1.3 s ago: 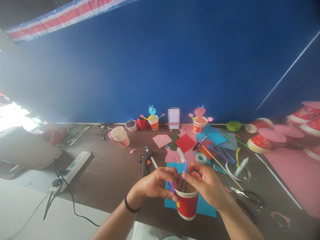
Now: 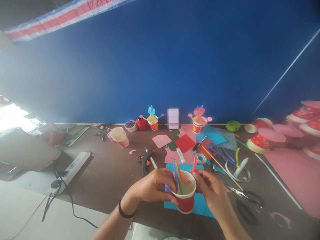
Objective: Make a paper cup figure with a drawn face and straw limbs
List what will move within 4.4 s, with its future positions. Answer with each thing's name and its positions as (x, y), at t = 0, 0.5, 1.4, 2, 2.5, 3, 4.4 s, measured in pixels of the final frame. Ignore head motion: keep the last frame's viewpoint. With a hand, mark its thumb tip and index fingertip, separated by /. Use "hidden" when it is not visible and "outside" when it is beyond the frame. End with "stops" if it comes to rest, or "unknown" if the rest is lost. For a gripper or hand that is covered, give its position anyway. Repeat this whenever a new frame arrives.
red paper cup with straws: (185, 195) (183, 204) (186, 204) (177, 170) (176, 169) (176, 168) (170, 157)
left hand: (178, 205)/(175, 198) (176, 211)/(175, 203) (184, 217)/(183, 207) (175, 172)/(174, 155) (175, 158)/(175, 158) (175, 157)/(176, 157) (168, 147)/(170, 148)
right hand: (193, 173)/(189, 175) (193, 181)/(195, 192) (190, 182)/(193, 186) (184, 160)/(185, 161) (180, 161)/(183, 159) (183, 161)/(184, 158) (208, 186)/(207, 182)

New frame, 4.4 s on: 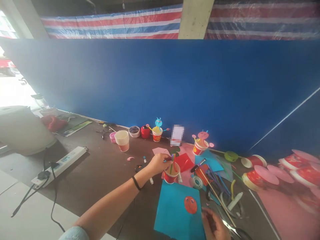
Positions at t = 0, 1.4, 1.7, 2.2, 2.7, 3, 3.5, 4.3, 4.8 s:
red paper cup with straws: (171, 173) (173, 174) (173, 174) (172, 174) (180, 193) (180, 194) (181, 190) (180, 187) (186, 178)
left hand: (171, 162)/(172, 164) (173, 163)/(174, 164) (174, 163)/(174, 167) (175, 162)/(176, 162) (180, 170)/(180, 172) (181, 173)/(183, 170) (180, 165)/(181, 168) (180, 164)/(180, 164) (168, 166)/(168, 161)
right hand: (204, 213)/(202, 210) (197, 206)/(196, 206) (195, 209)/(195, 208) (194, 205)/(195, 195) (174, 199)/(174, 183) (175, 200)/(174, 182) (177, 191)/(178, 177) (175, 189)/(177, 175) (182, 179)/(185, 170)

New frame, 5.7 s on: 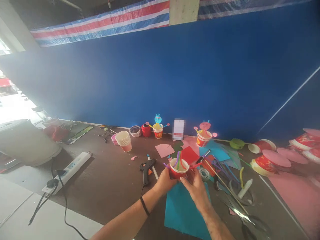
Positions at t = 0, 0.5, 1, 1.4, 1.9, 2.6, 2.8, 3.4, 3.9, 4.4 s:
red paper cup with straws: (178, 169) (177, 167) (177, 165) (177, 180) (179, 191) (180, 195) stops
left hand: (183, 181)/(178, 164) (181, 177)/(176, 163) (182, 175)/(175, 162) (179, 182)/(172, 179) (177, 191)/(162, 172) (173, 200)/(162, 176) (158, 188)/(153, 179) (145, 178)/(141, 169) (140, 174)/(134, 169) (138, 182)/(137, 170)
right hand: (182, 176)/(187, 165) (183, 179)/(187, 168) (185, 178)/(186, 168) (206, 182)/(205, 177) (207, 194)/(206, 188) (201, 198)/(203, 191) (205, 198)/(208, 191) (175, 208)/(174, 202) (166, 212)/(164, 207) (172, 212)/(170, 208)

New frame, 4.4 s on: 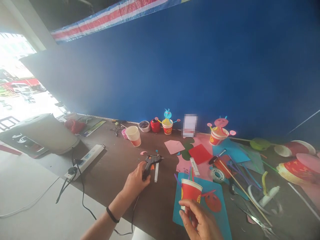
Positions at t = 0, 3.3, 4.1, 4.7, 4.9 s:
thin white tape roll: (263, 199) (291, 190) (270, 178) (224, 199) (224, 211)
left hand: (147, 176)/(146, 164) outside outside/(219, 239) (221, 218)/(218, 188) (220, 213)/(225, 202)
right hand: (182, 212)/(180, 206) (308, 200)/(302, 200) (279, 189)/(277, 189) (231, 212)/(224, 206) (231, 217)/(219, 204)

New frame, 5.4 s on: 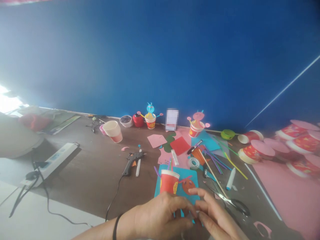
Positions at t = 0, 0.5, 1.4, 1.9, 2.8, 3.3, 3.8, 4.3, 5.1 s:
orange paper face: (189, 187) (189, 187) (189, 187) (189, 187) (189, 185) (194, 188) (200, 191) (207, 195) (205, 193)
thin white tape roll: (194, 220) (190, 218) outside (206, 236) hidden hidden hidden (217, 210) (214, 203)
left hand: (189, 225)/(196, 219) (187, 230)/(192, 221) (194, 223)/(197, 227) (197, 223)/(201, 229) (197, 213)/(202, 194) (194, 196)/(195, 190) (193, 195)/(200, 186) (202, 199)/(210, 198) (209, 200)/(205, 199)
right hand: (200, 207)/(189, 193) (193, 210)/(186, 199) (202, 212)/(192, 211) (201, 232)/(200, 211) unknown

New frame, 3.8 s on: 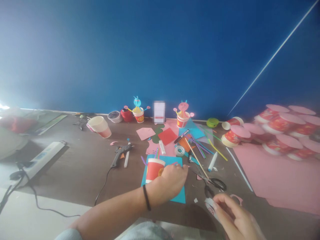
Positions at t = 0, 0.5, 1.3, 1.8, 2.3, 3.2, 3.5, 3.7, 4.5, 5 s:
orange paper face: (180, 175) (185, 177) (183, 175) (182, 175) (179, 183) (181, 180) (183, 180) (183, 180) (187, 180) (182, 175)
thin white tape roll: hidden (190, 188) (189, 182) (189, 179) (192, 187) (195, 188) (195, 188) (194, 188) (197, 186) (192, 177)
black-handled scissors: (210, 183) (210, 183) (210, 183) (210, 183) (210, 183) (219, 198) (213, 193) (216, 191) (206, 186) (205, 186)
left hand: (176, 179)/(183, 171) (181, 181)/(188, 179) (186, 180)/(183, 181) (181, 176)/(183, 179) (178, 184)/(181, 186) (181, 180)/(181, 185) (183, 179)/(183, 183) (183, 180)/(184, 183) (187, 181)/(186, 184) (184, 175)/(186, 176)

